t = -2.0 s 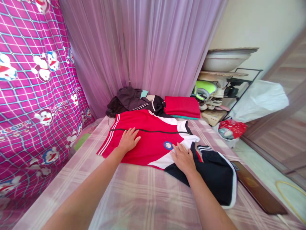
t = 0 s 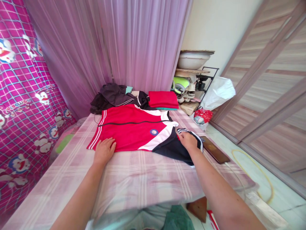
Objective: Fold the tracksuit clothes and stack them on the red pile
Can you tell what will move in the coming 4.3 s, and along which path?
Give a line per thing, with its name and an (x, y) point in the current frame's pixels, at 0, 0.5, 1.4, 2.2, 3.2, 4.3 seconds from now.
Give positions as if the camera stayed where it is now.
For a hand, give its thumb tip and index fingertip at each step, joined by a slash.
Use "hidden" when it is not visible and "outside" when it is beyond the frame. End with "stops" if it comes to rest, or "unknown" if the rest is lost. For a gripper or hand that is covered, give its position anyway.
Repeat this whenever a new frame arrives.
left hand: (115, 143)/(116, 140) (115, 143)/(115, 140) (113, 142)/(115, 138) (101, 145)/(100, 144) (89, 146)/(89, 149) (117, 152)/(117, 144)
right hand: (180, 135)/(179, 137) (181, 135)/(181, 137) (155, 137)/(155, 131) (148, 151)/(146, 154) (149, 152)/(148, 155) (150, 149)/(148, 150)

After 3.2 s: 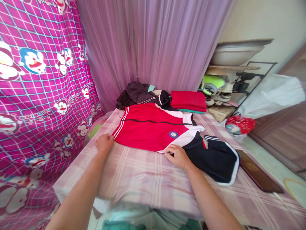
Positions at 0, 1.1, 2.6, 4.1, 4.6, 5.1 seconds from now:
left hand: (113, 136)/(112, 138) (135, 146)/(136, 139) (133, 145)/(134, 139) (131, 144)/(133, 138) stops

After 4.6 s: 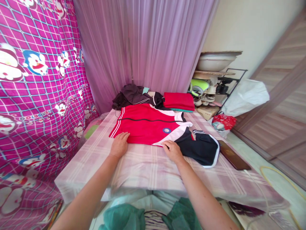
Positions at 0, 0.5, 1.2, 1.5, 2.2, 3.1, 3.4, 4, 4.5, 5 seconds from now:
left hand: (125, 141)/(131, 134) (127, 140)/(131, 135) (126, 140)/(131, 135) (127, 140)/(131, 135) (126, 140)/(131, 135) (125, 141)/(131, 140) (125, 141)/(129, 142) stops

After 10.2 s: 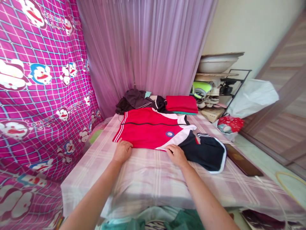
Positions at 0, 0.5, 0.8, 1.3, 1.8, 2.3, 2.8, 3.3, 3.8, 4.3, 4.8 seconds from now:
right hand: (167, 149)/(164, 150) (167, 149)/(164, 151) (167, 149)/(164, 150) (167, 149)/(164, 150) (167, 149)/(164, 150) (169, 148)/(166, 144) (172, 150)/(166, 142) (172, 149)/(166, 142) (172, 150)/(169, 151) (172, 150)/(170, 152) (179, 148)/(177, 148)

